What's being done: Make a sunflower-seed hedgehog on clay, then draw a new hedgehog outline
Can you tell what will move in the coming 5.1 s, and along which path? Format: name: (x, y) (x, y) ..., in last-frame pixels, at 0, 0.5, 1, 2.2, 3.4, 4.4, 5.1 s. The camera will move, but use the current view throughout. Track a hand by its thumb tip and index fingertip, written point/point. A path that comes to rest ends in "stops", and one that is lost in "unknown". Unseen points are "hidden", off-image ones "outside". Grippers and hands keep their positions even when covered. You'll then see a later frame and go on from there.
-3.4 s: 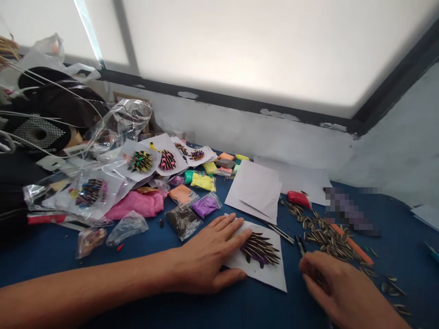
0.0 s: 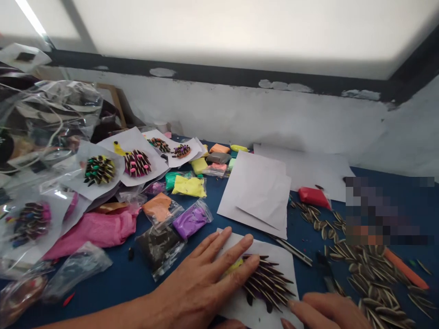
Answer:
left hand: outside/(267, 259) outside/(268, 256) (236, 328)/(264, 256) outside/(286, 269) (240, 319)/(245, 245) (219, 271)/(231, 233) (196, 232)/(215, 216)

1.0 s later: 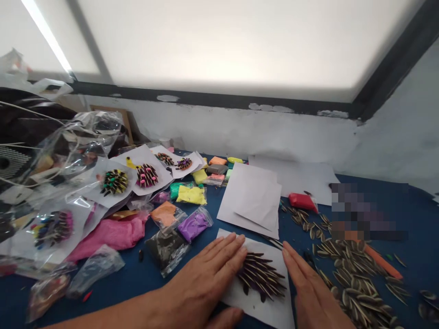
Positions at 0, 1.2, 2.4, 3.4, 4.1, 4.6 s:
left hand: (234, 314)/(254, 247) outside/(275, 261) (237, 306)/(241, 244) (218, 265)/(228, 233) (197, 235)/(214, 221) (221, 230)/(232, 216)

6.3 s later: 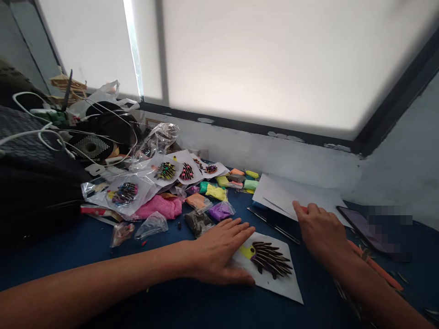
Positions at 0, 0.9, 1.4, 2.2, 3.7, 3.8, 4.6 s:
bag of purple clay: (222, 211) (228, 210) (235, 197) (245, 232) (224, 211) stops
large bag of neon yellow clay: (216, 192) (216, 192) (216, 192) (216, 192) (221, 184) (238, 186) (239, 202)
left hand: (258, 289)/(257, 229) (230, 224)/(243, 206) (232, 203)/(239, 200) (257, 225)/(254, 231) (230, 192)/(230, 186) (235, 187)/(240, 187) (237, 210)/(236, 202)

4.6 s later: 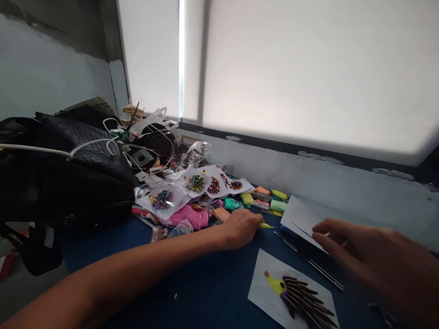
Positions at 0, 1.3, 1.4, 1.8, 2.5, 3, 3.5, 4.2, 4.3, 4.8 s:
small bag of yellow clay: (247, 198) (247, 198) (247, 198) (247, 195) (305, 198) (307, 210) (324, 229) (319, 232) (317, 230) (305, 231)
left hand: (262, 234)/(261, 225) (275, 225)/(275, 218) (275, 221)/(275, 214) (278, 208)/(275, 201) (305, 206)/(298, 211) (300, 202)/(295, 204) (331, 230)/(324, 235) (325, 230)/(312, 232) (317, 227)/(310, 229) (317, 213)/(310, 219)
right hand: (312, 231)/(310, 239) (312, 244)/(313, 252) (313, 244)/(313, 251) (315, 243)/(314, 250) (308, 213)/(304, 213) (309, 213)/(314, 228) (325, 219)/(320, 232) (319, 224)/(320, 240) (319, 229)/(327, 240) (321, 226)/(342, 241)

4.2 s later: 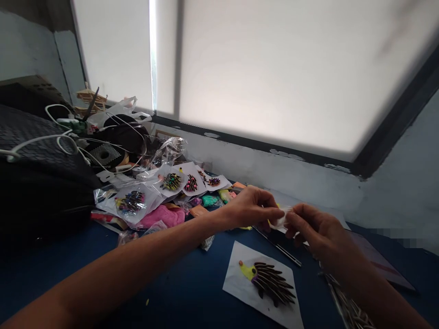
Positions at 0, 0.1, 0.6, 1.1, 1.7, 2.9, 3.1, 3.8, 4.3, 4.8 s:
small bag of yellow clay: (281, 219) (281, 218) (271, 220) (267, 211) (268, 213) (269, 215) (268, 216) (263, 221) (254, 207) (244, 230)
pinch of yellow clay: hidden hidden hidden hidden hidden hidden hidden hidden (294, 205) (283, 214)
left hand: (287, 217)/(278, 219) (282, 215)/(276, 217) (282, 203)/(277, 208) (275, 206)/(276, 207) (274, 202)/(272, 211) (278, 225)/(277, 216) (278, 223)/(277, 216) (285, 219)/(268, 215) (266, 202)/(262, 202) (288, 212)/(286, 227)
right hand: (282, 212)/(284, 226) (283, 217)/(289, 225) (284, 213)/(300, 224) (281, 211)/(279, 216) (291, 204)/(276, 209) (277, 220)/(273, 221) (272, 224)/(269, 226) (273, 221)/(267, 222) (289, 207)/(288, 210) (278, 216)/(281, 213)

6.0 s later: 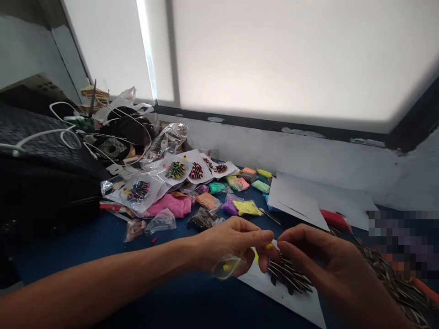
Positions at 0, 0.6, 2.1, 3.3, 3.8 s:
small bag of yellow clay: (227, 266) (226, 270) (224, 268) (221, 291) (221, 292)
pinch of yellow clay: (272, 245) hidden (291, 241) hidden (282, 252)
left hand: (277, 233)/(271, 262) (280, 242)/(268, 265) (260, 243)/(263, 248) (248, 273)/(259, 242) (248, 273)/(259, 242)
right hand: (275, 242)/(273, 251) (273, 248)/(265, 247) (285, 241)/(283, 239) (284, 250)/(273, 252) (286, 248)/(276, 252)

